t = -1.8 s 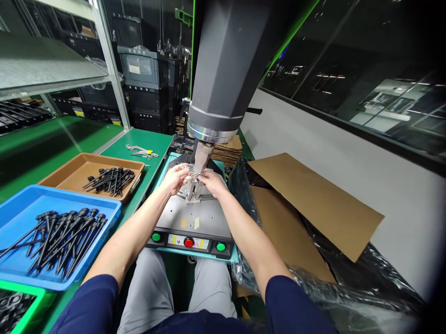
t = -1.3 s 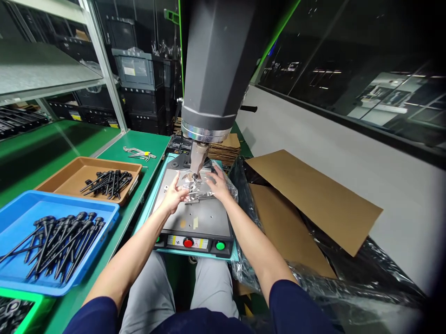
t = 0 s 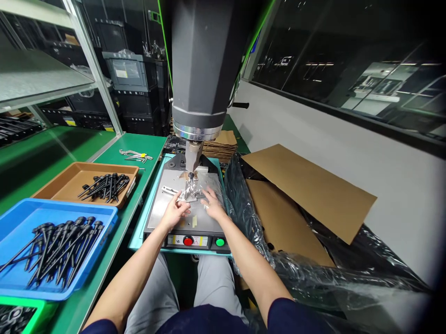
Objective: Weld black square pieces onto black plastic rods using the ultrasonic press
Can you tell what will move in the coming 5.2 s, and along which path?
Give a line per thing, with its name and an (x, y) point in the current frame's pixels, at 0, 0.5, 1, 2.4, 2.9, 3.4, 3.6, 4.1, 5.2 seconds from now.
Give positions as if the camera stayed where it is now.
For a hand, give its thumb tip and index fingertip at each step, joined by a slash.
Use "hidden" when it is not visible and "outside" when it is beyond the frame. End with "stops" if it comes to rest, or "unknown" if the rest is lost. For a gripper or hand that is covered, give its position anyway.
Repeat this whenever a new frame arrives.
clear plastic film sheet: (198, 195) (197, 190) (197, 190) (196, 192) (197, 191) (195, 183) (195, 184) (192, 187) (193, 195)
black plastic rod: (190, 185) (190, 185) (190, 185) (190, 185) (190, 185) (190, 185) (190, 185) (190, 228) (164, 231)
left hand: (192, 203)/(182, 191) (161, 225)/(155, 215) (155, 238)/(145, 226) (188, 192)/(181, 186) (199, 193)/(194, 185) (188, 179)/(175, 165) (191, 183)/(182, 172) (177, 176)/(170, 172) (172, 241)/(175, 235)
right hand: (202, 200)/(201, 191) (222, 237)/(221, 232) (221, 242)/(230, 229) (209, 234)/(207, 228) (191, 204)/(188, 194) (190, 175)/(189, 173) (192, 177)/(192, 175) (197, 214)/(193, 210) (167, 224)/(170, 210)

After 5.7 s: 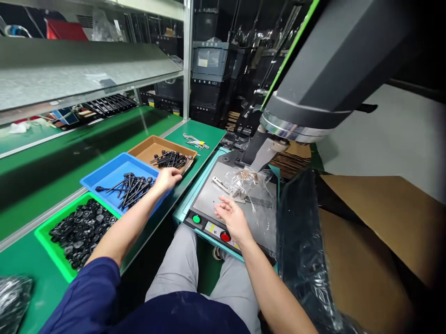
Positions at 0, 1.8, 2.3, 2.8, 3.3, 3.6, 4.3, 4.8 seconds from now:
black plastic rod: hidden hidden hidden hidden (226, 257) (229, 256) (228, 253) (227, 229)
black square cap: hidden (113, 226) (189, 221) (213, 218) (222, 235) (225, 238) (230, 234) (232, 223)
left hand: (181, 178)/(181, 175) (115, 225)/(112, 220) (186, 220)/(184, 217) (210, 219)/(209, 214) (218, 235)/(215, 230) (221, 235)/(215, 234) (226, 238)/(223, 226) (229, 233)/(229, 229)

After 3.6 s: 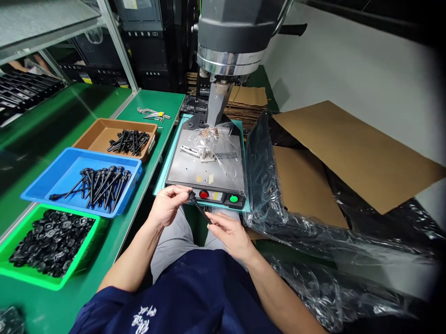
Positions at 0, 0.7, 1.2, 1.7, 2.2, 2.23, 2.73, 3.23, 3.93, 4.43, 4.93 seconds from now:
clear plastic film sheet: (215, 148) (215, 148) (215, 148) (215, 148) (214, 146) (214, 145) (211, 132) (208, 130) (215, 137) (219, 148) (216, 149)
black plastic rod: (201, 209) (201, 207) (196, 188) (198, 182) (199, 158) (200, 158) (208, 144) (205, 144) (208, 143) stops
black square cap: (192, 195) (196, 191) (197, 181) (199, 177) (201, 153) (202, 150) (211, 132) stops
left hand: (188, 194)/(184, 195) (194, 195)/(191, 187) (197, 190)/(198, 187) (195, 182)/(197, 179) (197, 136)/(193, 138) (198, 135)/(193, 137) (204, 124)/(198, 120) (202, 122)/(196, 119) (205, 134)/(194, 124) (210, 153)/(198, 143) (201, 128)/(197, 130)
right hand: (209, 227)/(202, 214) (204, 218)/(200, 212) (205, 189)/(202, 180) (199, 180)/(198, 172) (198, 158)/(198, 148) (199, 156)/(201, 144) (212, 132)/(209, 131) (207, 132)/(208, 130) (220, 134)/(221, 124) (241, 141)/(239, 140) (239, 149)/(238, 144)

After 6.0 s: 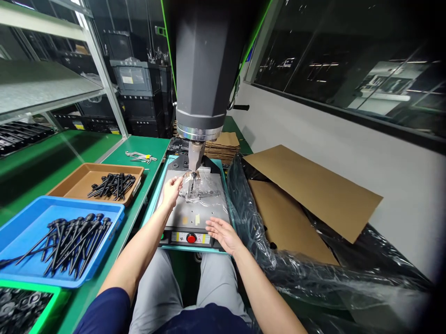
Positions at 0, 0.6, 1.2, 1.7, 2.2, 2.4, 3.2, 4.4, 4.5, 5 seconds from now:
clear plastic film sheet: (199, 190) (199, 189) (199, 189) (199, 189) (200, 190) (200, 190) (193, 181) (194, 185) stops
black plastic rod: (193, 184) (193, 184) (193, 184) (193, 184) (193, 184) (193, 184) (192, 184) (195, 219) (193, 220) (188, 224)
black square cap: (194, 174) (194, 174) hidden hidden hidden hidden hidden (201, 203) (200, 204) (192, 206)
right hand: (213, 223)/(211, 219) (223, 239)/(234, 228) (224, 240)/(234, 228) (225, 241)/(233, 228) (201, 225)/(202, 218) (191, 222)/(187, 218) (193, 175)/(192, 173) (203, 206)/(200, 203) (201, 207)/(199, 204) (189, 219)/(190, 204)

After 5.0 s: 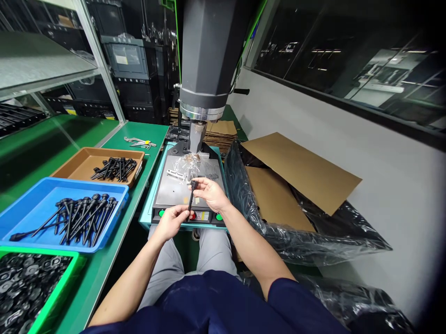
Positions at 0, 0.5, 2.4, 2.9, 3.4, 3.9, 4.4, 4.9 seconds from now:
black square cap: (194, 184) (184, 194) hidden hidden hidden hidden hidden hidden
black plastic rod: hidden hidden hidden hidden (274, 195) (191, 214) (192, 217) (200, 210)
black square cap: hidden hidden hidden hidden hidden (189, 209) (191, 213) (194, 195)
right hand: (192, 193)/(193, 182) (181, 201)/(181, 193) unknown

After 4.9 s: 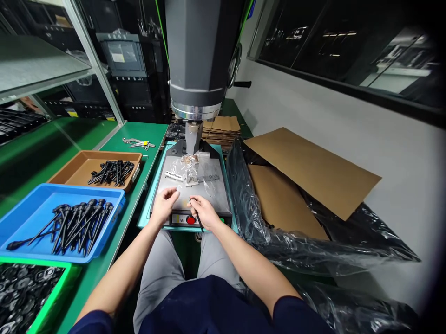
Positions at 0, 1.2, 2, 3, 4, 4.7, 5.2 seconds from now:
clear plastic film sheet: (193, 170) (192, 161) (195, 162) (213, 172) (208, 176) (206, 177) (204, 177)
black plastic rod: (198, 216) (188, 171) stops
black square cap: (192, 200) (190, 160) stops
left hand: (180, 193)/(177, 189) (182, 155)/(179, 151) (187, 165)/(177, 153) (202, 188)/(187, 172) (182, 172)/(177, 172) (178, 173)/(174, 174) (177, 174)/(174, 174)
right hand: (189, 200)/(189, 198) (189, 159)/(191, 156) (200, 153)/(200, 149) (232, 154)/(231, 150) (214, 168)/(212, 167) (211, 169)/(209, 167) (207, 175)/(207, 173)

